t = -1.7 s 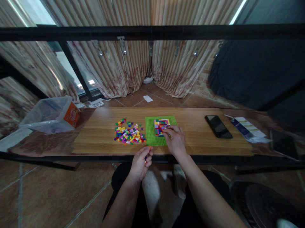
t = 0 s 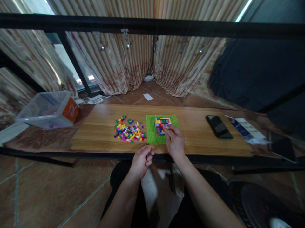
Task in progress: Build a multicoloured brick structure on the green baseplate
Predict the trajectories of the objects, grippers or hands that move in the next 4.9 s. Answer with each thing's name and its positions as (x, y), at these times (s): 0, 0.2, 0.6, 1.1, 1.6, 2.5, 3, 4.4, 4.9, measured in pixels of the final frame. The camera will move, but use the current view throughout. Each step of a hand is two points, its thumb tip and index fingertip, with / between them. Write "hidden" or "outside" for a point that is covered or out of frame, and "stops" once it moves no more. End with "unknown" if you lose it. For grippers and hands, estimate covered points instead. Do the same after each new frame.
handful of small coloured bricks: (146, 160) (146, 159) (146, 160) (146, 161) (146, 160) (147, 159) (147, 159) (147, 157) (141, 155)
small orange brick: (153, 147) (153, 147) (153, 147) (152, 147) (151, 147) (168, 131) (165, 128) hidden hidden
right hand: (167, 132)/(162, 130) (167, 133)/(162, 130) (167, 134)/(162, 130) (168, 133)/(165, 126) (153, 147)/(148, 146) (169, 133)/(166, 133) (167, 131)/(163, 130) (169, 134)/(163, 131) (159, 146)/(153, 144)

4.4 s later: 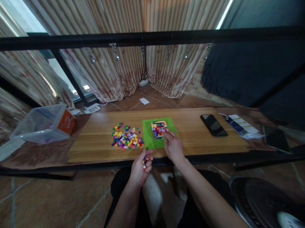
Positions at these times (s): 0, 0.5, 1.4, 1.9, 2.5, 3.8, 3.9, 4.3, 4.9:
small dark green brick: hidden hidden (148, 153) (150, 150) (160, 142) (163, 132) hidden hidden hidden
left hand: (147, 149)/(152, 152) (136, 149)/(139, 147) (141, 148)/(145, 149) (151, 152)/(150, 155) (149, 152)/(148, 154) (150, 151)/(149, 154) stops
right hand: (166, 138)/(159, 135) (156, 151)/(150, 149) (151, 154)/(148, 155) (152, 154)/(148, 152) (160, 144)/(158, 142) (164, 133)/(164, 132) (164, 133)/(164, 131) stops

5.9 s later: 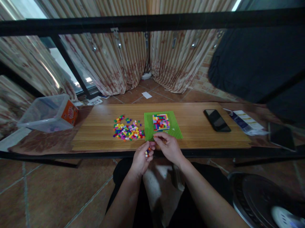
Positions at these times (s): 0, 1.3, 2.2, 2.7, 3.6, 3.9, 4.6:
handful of small coloured bricks: (147, 153) (147, 154) (147, 154) (145, 153) (143, 149) stops
left hand: (151, 142)/(154, 145) (153, 143)/(154, 145) (153, 143)/(154, 145) (145, 140)/(151, 142) (135, 137)/(147, 135) (136, 138)/(147, 137) (138, 139)/(148, 137)
right hand: (156, 139)/(152, 138) (168, 126)/(164, 126) (166, 122)/(168, 123) (167, 122)/(168, 123) (149, 146)/(145, 146) (164, 133)/(161, 132) (169, 126)/(167, 125)

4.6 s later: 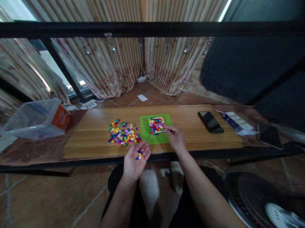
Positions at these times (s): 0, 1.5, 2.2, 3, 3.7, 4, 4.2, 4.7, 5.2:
small white brick: (140, 158) hidden (141, 157) (142, 156) (142, 156) (142, 156) (143, 156) (142, 155) (143, 150)
right hand: (165, 129)/(163, 128) (140, 162)/(136, 160) (151, 143)/(148, 142) (167, 129)/(166, 129) (166, 128)/(166, 127) (165, 129)/(167, 128) (165, 129)/(166, 129) (151, 146)/(150, 145) (143, 155)/(140, 156)

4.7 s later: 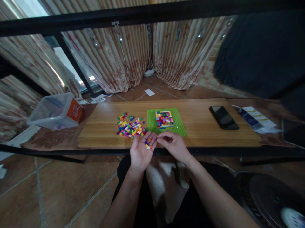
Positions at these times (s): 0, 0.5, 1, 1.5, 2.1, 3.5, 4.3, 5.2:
small white brick: (148, 148) (149, 143) (151, 138) (152, 138) (164, 124) hidden hidden hidden
small orange brick: hidden hidden hidden hidden (150, 139) (150, 139) (149, 139) (154, 133)
left hand: (136, 134)/(150, 133) (137, 134)/(149, 133) (151, 138)/(152, 140) (153, 139)/(152, 142) (150, 137)/(150, 141) (149, 137)/(151, 140) (148, 137)/(150, 140) (146, 135)/(151, 140)
right hand: (158, 139)/(157, 138) (149, 148)/(147, 149) (153, 139)/(151, 139) (153, 140)/(150, 141) (165, 125)/(162, 124) (162, 117)/(164, 117) (167, 115)/(166, 116) (156, 132)/(154, 133)

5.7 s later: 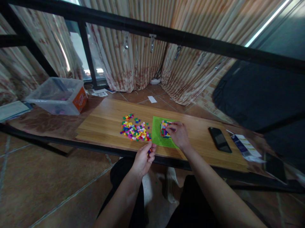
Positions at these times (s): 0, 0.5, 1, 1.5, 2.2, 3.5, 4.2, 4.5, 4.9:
small orange brick: hidden hidden hidden (152, 149) (163, 142) (169, 128) hidden hidden hidden
left hand: (152, 141)/(154, 146) (152, 141)/(154, 146) (149, 141)/(154, 146) (141, 139)/(153, 139) (143, 139)/(156, 140) stops
right hand: (166, 129)/(165, 130) (167, 128)/(166, 128) (168, 128)/(166, 129) (156, 151)/(152, 148) (165, 141)/(162, 141) (168, 128)/(168, 130) (171, 129)/(169, 131) (154, 148)/(151, 147) (152, 148)/(149, 148)

